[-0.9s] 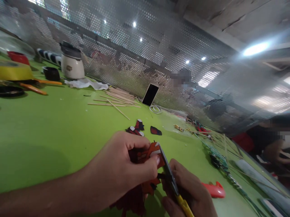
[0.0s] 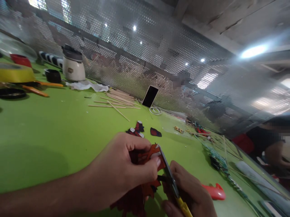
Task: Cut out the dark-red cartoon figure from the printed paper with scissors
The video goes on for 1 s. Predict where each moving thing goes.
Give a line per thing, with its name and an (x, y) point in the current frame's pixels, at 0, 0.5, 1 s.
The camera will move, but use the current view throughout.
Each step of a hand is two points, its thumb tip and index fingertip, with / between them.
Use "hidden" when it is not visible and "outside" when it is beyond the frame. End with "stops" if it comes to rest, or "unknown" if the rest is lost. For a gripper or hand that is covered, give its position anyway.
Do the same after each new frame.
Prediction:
scissors with red and yellow handles: (175, 189) (178, 176) (193, 174)
dark-red and orange paper cartoon figure: (143, 174) (146, 150) (144, 165)
left hand: (165, 166)/(152, 175) (165, 148)/(152, 146) (162, 166)/(154, 158)
right hand: (156, 205)/(161, 198) (163, 184)/(159, 178) (169, 174)/(170, 169)

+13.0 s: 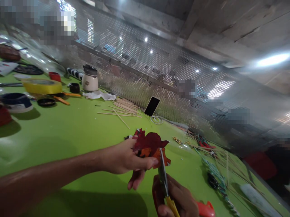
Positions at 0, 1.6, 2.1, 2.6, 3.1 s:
left hand: (161, 164)/(148, 173) (171, 168)/(153, 178) (172, 168)/(149, 177) (166, 164)/(143, 177) (162, 167)/(143, 180)

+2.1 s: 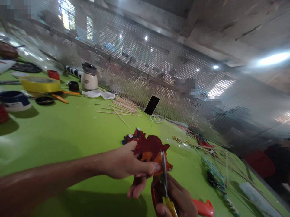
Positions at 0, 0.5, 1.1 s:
left hand: (173, 168)/(149, 177) (166, 163)/(143, 176) (162, 167)/(143, 179)

